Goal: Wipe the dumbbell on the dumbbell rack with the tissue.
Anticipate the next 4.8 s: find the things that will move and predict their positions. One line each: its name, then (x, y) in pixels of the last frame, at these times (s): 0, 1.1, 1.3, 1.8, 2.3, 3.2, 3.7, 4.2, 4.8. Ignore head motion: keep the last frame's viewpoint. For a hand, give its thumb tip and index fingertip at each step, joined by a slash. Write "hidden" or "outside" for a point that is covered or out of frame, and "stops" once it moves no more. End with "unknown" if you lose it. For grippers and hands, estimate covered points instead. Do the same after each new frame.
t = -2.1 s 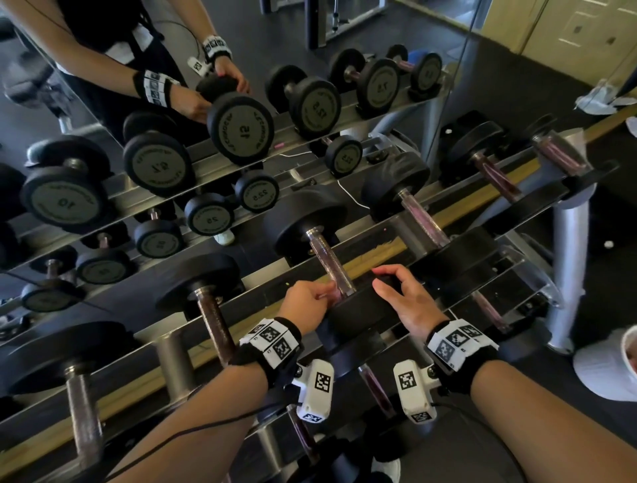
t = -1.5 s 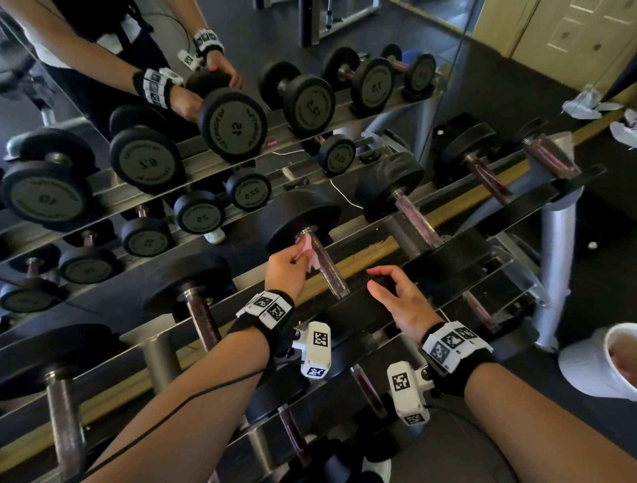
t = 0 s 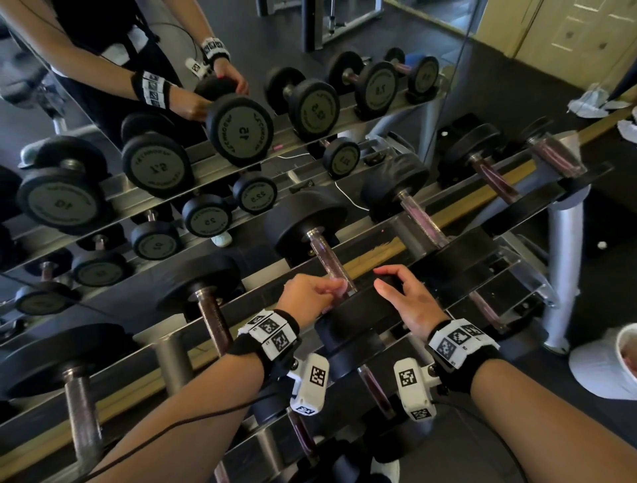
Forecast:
pink tissue: (338, 289) (345, 240) (342, 248) (349, 264) (351, 265) (330, 253) (326, 275) (311, 260) (317, 266)
left hand: (342, 288)/(347, 291) (343, 238)/(350, 233) (338, 247)/(346, 253) (351, 266)/(358, 271) (352, 263)/(360, 269) (318, 251)/(333, 255) (324, 269)/(334, 262) (311, 252)/(307, 254) (324, 270)/(320, 263)

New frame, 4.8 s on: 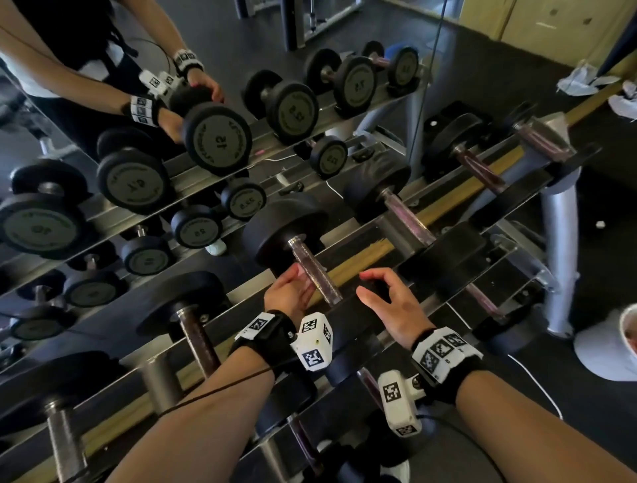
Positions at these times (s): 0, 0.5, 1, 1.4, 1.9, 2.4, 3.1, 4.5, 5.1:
pink tissue: (302, 275) (294, 271) (320, 305) (331, 286) (404, 235) (391, 215) (396, 219) (404, 220) (419, 233)
left hand: (308, 279)/(305, 271) (297, 271)/(291, 261) (321, 303)/(307, 289) (330, 287)/(325, 274) (397, 232)/(395, 219) (387, 214)/(382, 207) (400, 221)/(398, 212) (405, 221)/(408, 213) (415, 233)/(425, 223)
right hand: (357, 293)/(362, 277) (357, 291)/(364, 276) (358, 289)/(364, 275) (358, 292)/(359, 279) (458, 228)/(460, 217) (456, 240)/(453, 229) (466, 232)/(451, 228) (460, 235)/(452, 229) (457, 238)/(450, 231)

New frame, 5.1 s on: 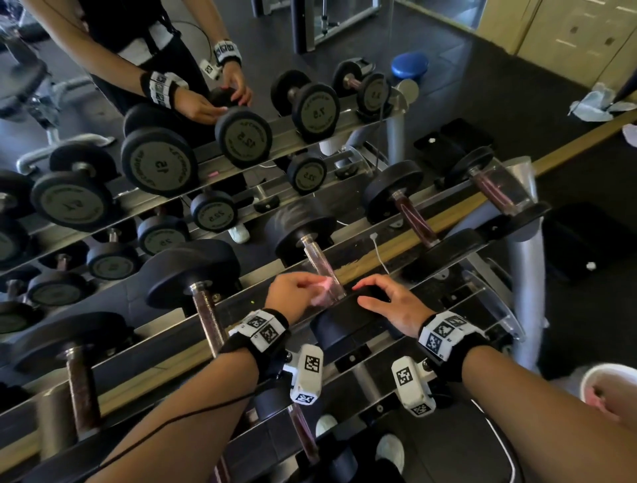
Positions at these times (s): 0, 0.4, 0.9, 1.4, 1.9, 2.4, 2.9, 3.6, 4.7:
pink tissue: (322, 292) (307, 252) (329, 278) (327, 276) (317, 258) (339, 291) (314, 267) (329, 254) (336, 266)
left hand: (321, 290)/(329, 282) (308, 252)/(312, 245) (332, 279)/(338, 280) (327, 280)/(334, 275) (320, 257)/(325, 255) (331, 296)/(342, 294) (319, 267)/(322, 260) (331, 257)/(340, 252) (331, 265)/(347, 269)
right hand: (358, 303)/(355, 293) (357, 302)/(355, 290) (358, 301)/(355, 290) (359, 300)/(356, 289) (358, 301)/(355, 289) (358, 301)/(356, 289) (361, 302)/(371, 281) stops

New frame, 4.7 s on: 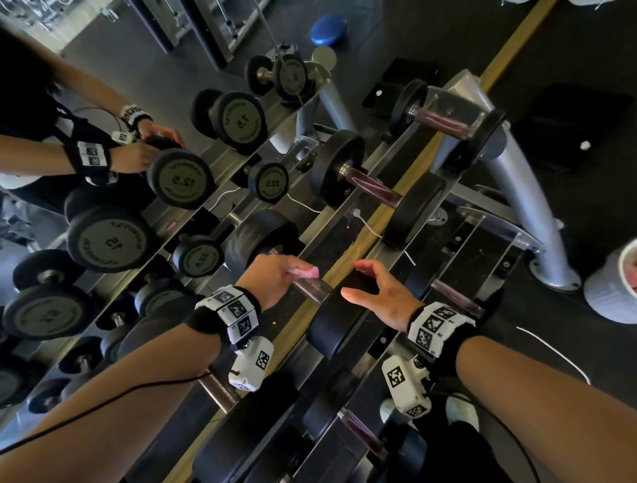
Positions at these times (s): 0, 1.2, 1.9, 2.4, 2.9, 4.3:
pink tissue: (307, 272) (317, 292) (295, 300) (277, 291) (286, 282) (280, 287)
left hand: (301, 273)/(318, 270) (306, 298)/(330, 285) (291, 287)/(301, 285) (277, 297)/(276, 286) (289, 286)/(289, 276) (279, 290)/(277, 287)
right hand: (343, 293)/(353, 267) (343, 294)/(351, 271) (340, 293)/(346, 270) (341, 297)/(333, 290) stops

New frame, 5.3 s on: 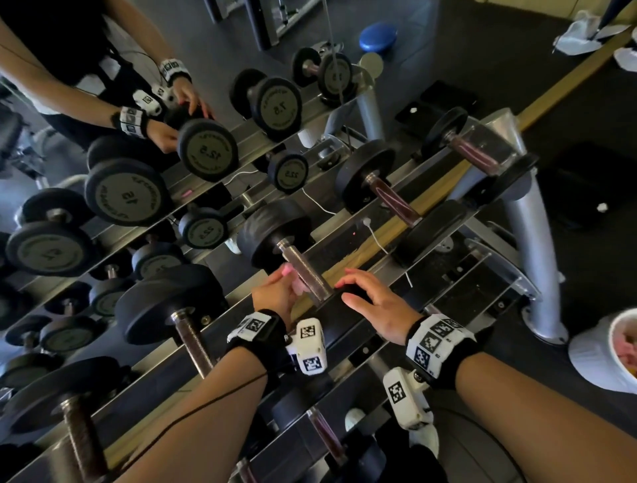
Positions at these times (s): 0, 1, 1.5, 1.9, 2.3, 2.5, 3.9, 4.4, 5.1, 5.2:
pink tissue: (294, 278) (304, 295) (281, 262) (294, 269) (312, 294) (315, 290) (376, 203) (390, 217) (387, 208) (379, 200)
left hand: (294, 275)/(293, 269) (305, 290)/(304, 293) (283, 266)/(289, 258) (297, 283)/(310, 276) (311, 301)/(321, 293) (320, 293)/(309, 277) (372, 198)/(372, 192) (390, 204)/(391, 202) (385, 199)/(386, 199) (378, 192)/(378, 192)
right hand: (343, 297)/(335, 289) (342, 298)/(332, 288) (344, 298)/(333, 288) (343, 296)/(332, 287) (345, 297)/(335, 284) (351, 294)/(335, 281) (431, 216)/(426, 201) (432, 215)/(424, 206) stops

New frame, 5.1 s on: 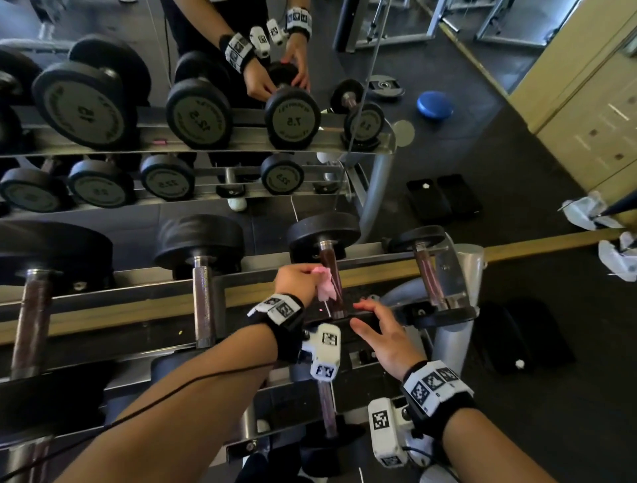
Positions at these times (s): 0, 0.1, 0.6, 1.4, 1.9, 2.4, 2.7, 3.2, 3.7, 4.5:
pink tissue: (323, 283) (321, 271) (327, 302) (322, 273) (328, 295) (320, 261) (324, 257) (331, 299) (332, 299) (342, 272)
left hand: (327, 274)/(328, 274) (325, 263)/(325, 263) (332, 304)/(334, 301) (331, 266)/(327, 267) (332, 295)/(333, 295) (322, 253)/(322, 252) (329, 255)/(330, 258) (330, 306)/(341, 305) (332, 304)/(336, 304) (344, 275)/(342, 282)
right hand: (350, 323)/(353, 308) (351, 323)/(353, 308) (351, 323)/(354, 311) (349, 324)/(352, 314) (351, 324)/(352, 313) (350, 324)/(353, 312) (348, 323)/(354, 310) (350, 323)/(354, 311) (349, 323)/(354, 311) (352, 323)/(370, 306)

